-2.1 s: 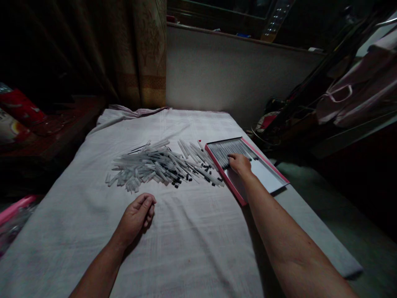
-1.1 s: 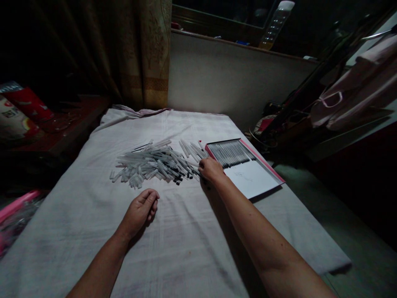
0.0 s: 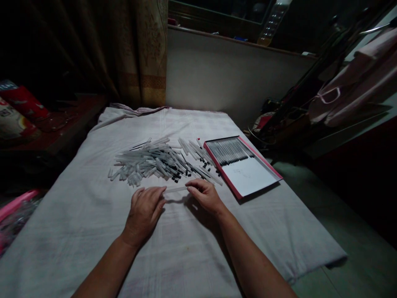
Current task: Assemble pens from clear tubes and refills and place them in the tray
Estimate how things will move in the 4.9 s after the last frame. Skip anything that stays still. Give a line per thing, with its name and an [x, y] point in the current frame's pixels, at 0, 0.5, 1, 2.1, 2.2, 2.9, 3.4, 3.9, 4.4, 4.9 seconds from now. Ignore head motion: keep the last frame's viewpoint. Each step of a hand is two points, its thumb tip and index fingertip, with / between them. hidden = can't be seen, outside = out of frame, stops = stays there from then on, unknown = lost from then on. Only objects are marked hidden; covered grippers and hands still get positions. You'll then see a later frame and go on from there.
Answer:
clear pen tube: [174, 190] [172, 189] [170, 189] [169, 187] [169, 188] [168, 191] [163, 186] [173, 192] stops
thin black ink refill: hidden [196, 166] [195, 166] [197, 177] [196, 178] [181, 187] hidden hidden hidden hidden
small black pen end plug: hidden hidden hidden [208, 190] [208, 190] [209, 190] [209, 190] [195, 185] [190, 188] [189, 189]
left hand: [163, 200]/[166, 188] [163, 199]/[164, 195] [163, 198]/[165, 191] [160, 195]/[162, 190] [161, 196]/[162, 189] [162, 197]/[164, 192] [156, 194]/[158, 190] [163, 198]/[167, 192] stops
right hand: [188, 189]/[184, 187] [203, 177]/[199, 177] [202, 173]/[201, 173] [217, 167]/[216, 171] [215, 167]/[215, 172] [200, 177]/[199, 179] [209, 192]/[206, 192] [195, 187]/[193, 182] [189, 191]/[189, 186] [190, 192]/[186, 190]

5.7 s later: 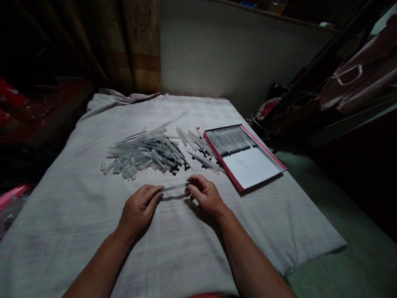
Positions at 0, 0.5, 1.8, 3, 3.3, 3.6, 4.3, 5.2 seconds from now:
clear pen tube: [172, 188] [173, 188] [173, 188] [174, 188] [177, 181] [182, 179] stops
clear pen cap: hidden hidden hidden hidden hidden hidden [149, 175] [142, 186]
left hand: [161, 194]/[165, 188] [160, 195]/[165, 188] [160, 195]/[165, 189] [165, 196]/[169, 189] [157, 171]/[161, 167] [154, 158]/[160, 155] [157, 172]/[158, 167] [146, 186]/[144, 190]
right hand: [187, 187]/[186, 185] [188, 186]/[187, 188] [188, 186]/[188, 193] [182, 191]/[179, 182] [188, 184]/[184, 185] [191, 182]/[187, 182] [192, 179]/[186, 176] [192, 180]/[186, 178]

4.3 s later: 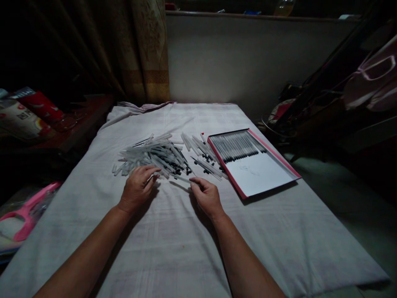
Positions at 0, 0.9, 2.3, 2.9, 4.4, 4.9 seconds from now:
clear pen tube: [184, 180] [183, 180] [173, 195] [172, 196] [223, 150] hidden
clear pen cap: [151, 178] [146, 187] [161, 194] [161, 195] hidden hidden
left hand: [158, 175]/[161, 170] [149, 187]/[147, 192] [161, 192]/[163, 192] [163, 192]/[165, 194] [147, 186]/[151, 180] [146, 186]/[152, 180]
right hand: [192, 184]/[187, 181] [191, 185]/[187, 182] [185, 198]/[180, 200] [184, 198]/[178, 201] [228, 149]/[227, 150] [213, 148]/[211, 148]

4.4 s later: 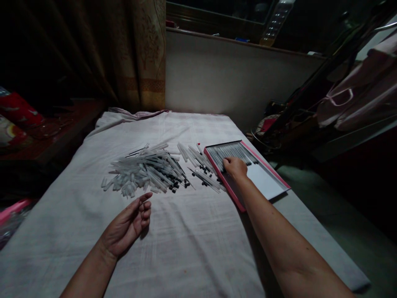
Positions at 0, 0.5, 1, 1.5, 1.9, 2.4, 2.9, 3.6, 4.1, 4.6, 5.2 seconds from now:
clear pen tube: hidden hidden [179, 166] [184, 169] [186, 170] [173, 200] [167, 204] [158, 205] [162, 201] [166, 203] [168, 207]
thin black ink refill: hidden hidden hidden hidden hidden hidden hidden [202, 179] [200, 180] [189, 196] [184, 201]
left hand: [143, 202]/[148, 195] [142, 201]/[149, 195] [145, 200]/[150, 194] [145, 199]/[150, 194] [144, 198]/[149, 193] [145, 201]/[145, 195] [164, 214]/[165, 207] [162, 210]/[163, 200] [161, 209]/[166, 197] [162, 210]/[167, 198] [166, 213]/[170, 202]
right hand: [225, 160]/[223, 160] [212, 160]/[208, 159] [179, 173]/[182, 173] [186, 177]/[187, 173] [189, 177]/[189, 176] [190, 195]/[186, 194] [183, 199]/[179, 193] [212, 189]/[213, 188] [211, 186]/[209, 184] [209, 188]/[205, 191] [200, 191]/[197, 195]

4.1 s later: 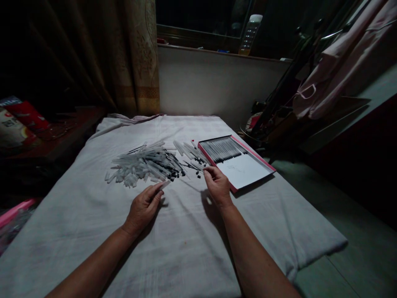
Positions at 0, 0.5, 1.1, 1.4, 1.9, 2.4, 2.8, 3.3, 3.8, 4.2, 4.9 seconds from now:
clear pen tube: [163, 186] [166, 188] [168, 191] [171, 191] [170, 192] [170, 190] [170, 191] [171, 193] [172, 195] stops
thin black ink refill: [195, 167] [186, 178] [182, 186] hidden hidden hidden hidden hidden hidden hidden hidden
small black pen end plug: hidden [195, 168] [195, 168] [195, 168] [198, 175] [177, 178] [174, 179] [175, 182] [176, 183] [177, 184] [177, 186]
left hand: [162, 192]/[166, 184] [163, 194]/[167, 184] [167, 196]/[169, 188] [167, 198]/[166, 193] [166, 197]/[167, 191] [166, 197]/[168, 191] [167, 197]/[167, 192] [167, 198]/[168, 193] [169, 199]/[169, 195] stops
right hand: [205, 171]/[203, 170] [201, 168]/[200, 174] [194, 173]/[193, 179] [178, 191]/[175, 184] [200, 179]/[198, 179] [180, 185]/[179, 185] [180, 189]/[175, 188] [179, 190]/[176, 193] [179, 191]/[181, 200] [180, 190]/[181, 201] [179, 192]/[182, 204]

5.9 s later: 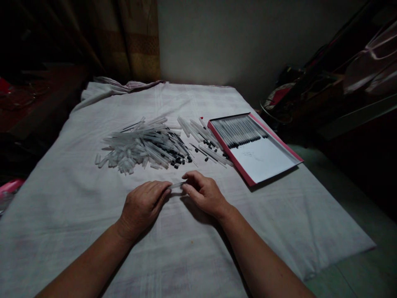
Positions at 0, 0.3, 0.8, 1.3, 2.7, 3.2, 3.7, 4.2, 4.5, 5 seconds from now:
clear pen tube: [174, 185] [175, 185] [178, 179] [178, 179] [179, 180] [174, 180] [179, 176] [176, 174] [172, 178] [174, 190]
small black pen end plug: [184, 182] [184, 183] [195, 175] [196, 175] [197, 176] [190, 180] hidden hidden hidden hidden
clear pen cap: hidden hidden hidden hidden hidden hidden hidden [145, 177] [150, 181] [160, 193]
left hand: [169, 193]/[171, 186] [170, 193]/[171, 187] [161, 188]/[161, 185] [161, 187]/[160, 185] [160, 188]/[161, 184] [159, 180]/[161, 177] [142, 156]/[141, 154] [146, 181]/[147, 178] [149, 183]/[150, 181] [159, 196]/[157, 201]
right hand: [183, 186]/[181, 182] [183, 187]/[181, 184] [196, 175]/[194, 178] [196, 177]/[194, 173] [196, 174]/[199, 186] [189, 181]/[187, 181] [192, 177]/[187, 178] [195, 175]/[190, 174] [192, 178]/[188, 178] [188, 188]/[184, 186]

